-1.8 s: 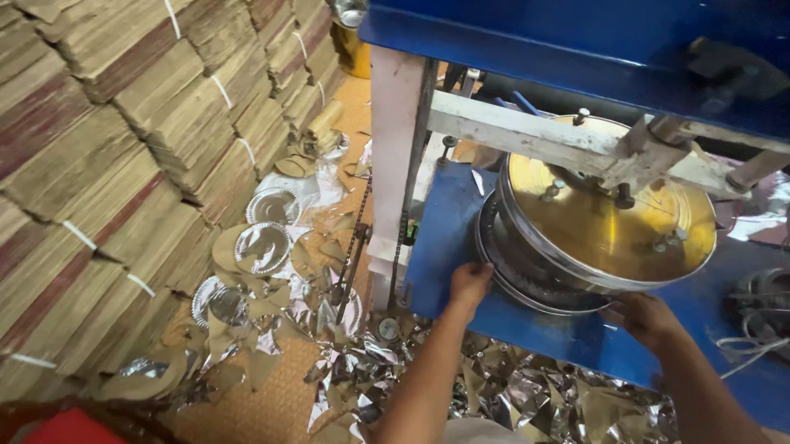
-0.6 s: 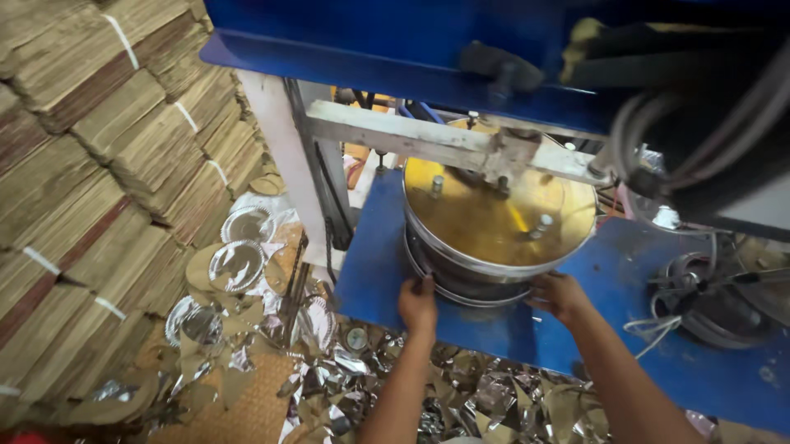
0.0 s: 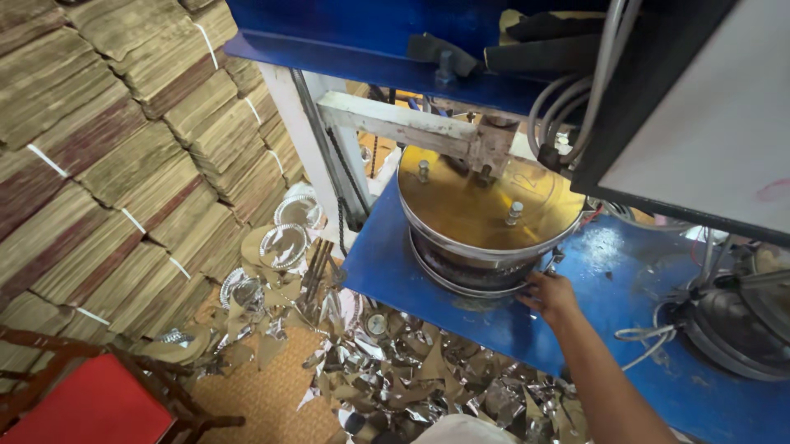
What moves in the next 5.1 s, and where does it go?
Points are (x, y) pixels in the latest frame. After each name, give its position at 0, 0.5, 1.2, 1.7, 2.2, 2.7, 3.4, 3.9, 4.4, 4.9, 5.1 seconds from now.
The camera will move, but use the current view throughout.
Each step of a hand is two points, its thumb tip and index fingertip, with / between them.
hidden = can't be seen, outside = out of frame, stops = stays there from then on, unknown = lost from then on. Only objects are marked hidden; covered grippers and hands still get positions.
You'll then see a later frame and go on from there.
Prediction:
metal band heater ring: (474, 244) (460, 246) (424, 262) (413, 283) (404, 300) (394, 304) (393, 298) (397, 297) (397, 300) stops
left hand: (340, 396)/(339, 399) (343, 419)/(342, 422) (368, 375)/(369, 369) (402, 349)/(415, 351) (396, 364)/(403, 370) (357, 345)/(380, 368) (355, 340)/(378, 357) (360, 340)/(380, 359) (359, 344)/(380, 361) (363, 346)/(383, 361) (366, 348)/(384, 363)
right hand: (531, 273)/(529, 272) (520, 270)/(518, 268) (464, 312)/(468, 304) (453, 349)/(452, 348) (460, 368)/(457, 360) (470, 361)/(465, 354) (472, 351)/(464, 351) (476, 347)/(468, 350) (473, 347)/(470, 343) stops

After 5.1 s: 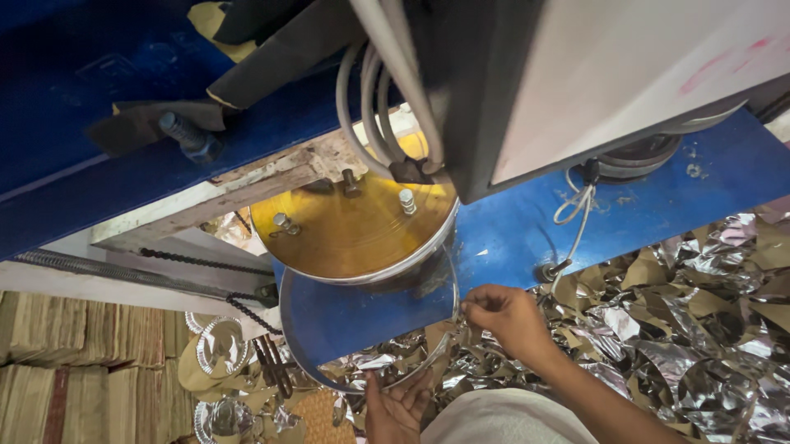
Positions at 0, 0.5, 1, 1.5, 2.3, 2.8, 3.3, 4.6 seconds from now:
metal band heater ring: (369, 314) (367, 312) (360, 305) (365, 303) (364, 304) (365, 304) (367, 308) (376, 292)
left hand: (367, 374)/(393, 374) (368, 373)/(408, 367) (360, 367)/(391, 355) (362, 365)/(391, 355) (363, 368)/(391, 356) (365, 366)/(394, 358) (379, 365)/(402, 363) (404, 346)/(430, 331)
right hand: (466, 306)/(462, 305) (469, 299)/(464, 306) (465, 302)/(462, 299) (471, 300)/(468, 299) (469, 301)/(467, 299) (471, 301)/(469, 292) (474, 294)/(469, 288) (468, 257)/(463, 255)

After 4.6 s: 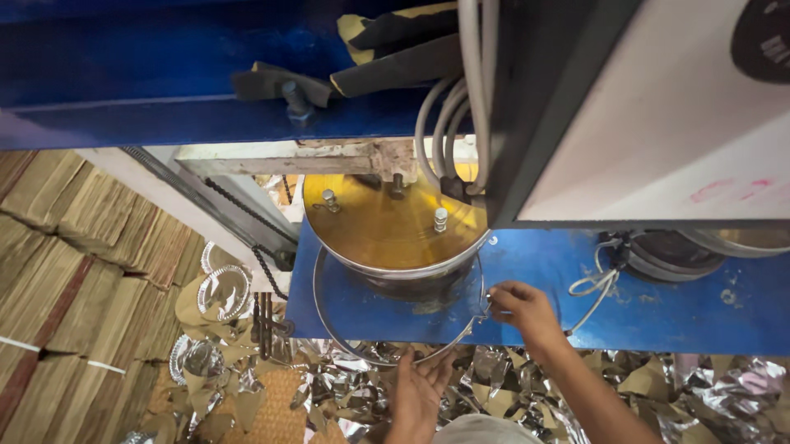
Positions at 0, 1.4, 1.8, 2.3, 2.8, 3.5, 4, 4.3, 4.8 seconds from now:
left hand: (408, 352)/(435, 347) (424, 346)/(445, 342) (425, 345)/(444, 344) (424, 345)/(442, 339) (413, 349)/(431, 345) (406, 360)/(418, 367) (401, 362)/(416, 368) stops
right hand: (495, 292)/(491, 289) (509, 282)/(502, 281) (506, 291)/(503, 280) (508, 287)/(505, 278) (504, 297)/(498, 292) (535, 382)/(533, 370) (551, 373)/(546, 370) (558, 368)/(554, 369) (535, 350)/(529, 345)

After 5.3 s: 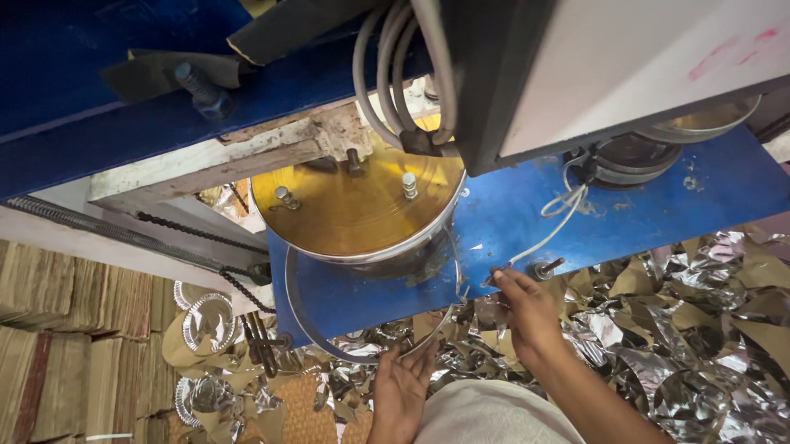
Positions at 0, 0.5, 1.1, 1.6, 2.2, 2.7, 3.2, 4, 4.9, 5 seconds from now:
right hand: (500, 277)/(493, 275) (487, 273)/(482, 272) (477, 269)/(475, 268) (472, 272)/(467, 268) (474, 284)/(472, 277) (497, 286)/(491, 276) (488, 265)/(490, 258) (474, 277)/(472, 269) stops

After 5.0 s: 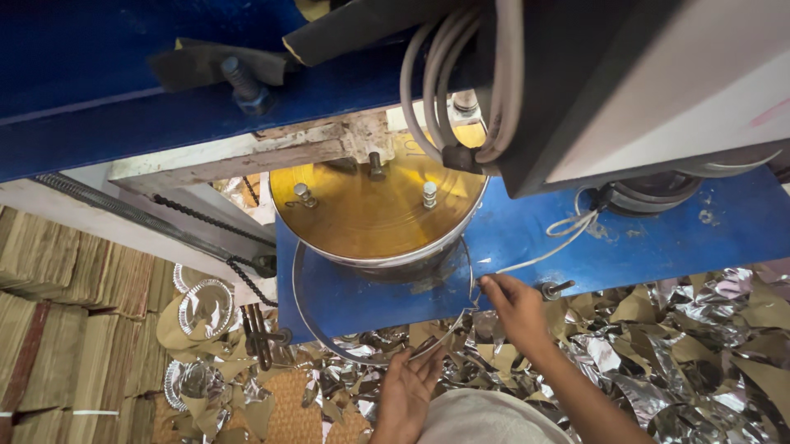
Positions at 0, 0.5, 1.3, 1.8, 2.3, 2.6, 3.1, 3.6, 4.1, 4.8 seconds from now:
right hand: (484, 284)/(483, 281) (489, 285)/(487, 279) (496, 305)/(489, 284) (484, 292)/(484, 282) (477, 295)/(481, 281) (478, 294)/(481, 283) (487, 288)/(486, 281) (491, 277)/(479, 270) (484, 280)/(478, 277) (480, 276)/(479, 283)

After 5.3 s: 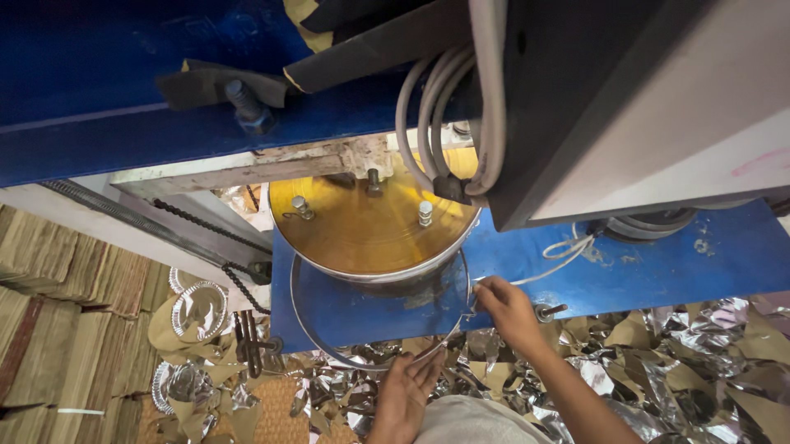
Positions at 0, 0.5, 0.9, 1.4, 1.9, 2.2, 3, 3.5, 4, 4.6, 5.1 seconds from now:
metal band heater ring: (380, 296) (385, 292) (386, 292) (384, 291) (387, 290) (386, 291) (391, 294) (388, 299) (396, 296) (405, 297) (430, 296)
left hand: (409, 358)/(416, 361) (411, 355)/(419, 358) (409, 355)/(417, 359) (408, 355)/(419, 357) (413, 353)/(429, 353) (413, 354)/(427, 354) (408, 352)/(427, 353) (377, 343)/(412, 344) (382, 339)/(411, 333) (366, 348)/(397, 341) (356, 341)/(398, 323)
right hand: (479, 290)/(476, 293) (485, 290)/(481, 288) (486, 290)/(483, 289) (483, 286)/(481, 289) (484, 286)/(483, 295) (495, 282)/(488, 303) (494, 288)/(488, 291) (492, 293)/(485, 294) (496, 295)/(498, 283) (506, 309)/(511, 296) (543, 314)/(548, 302)

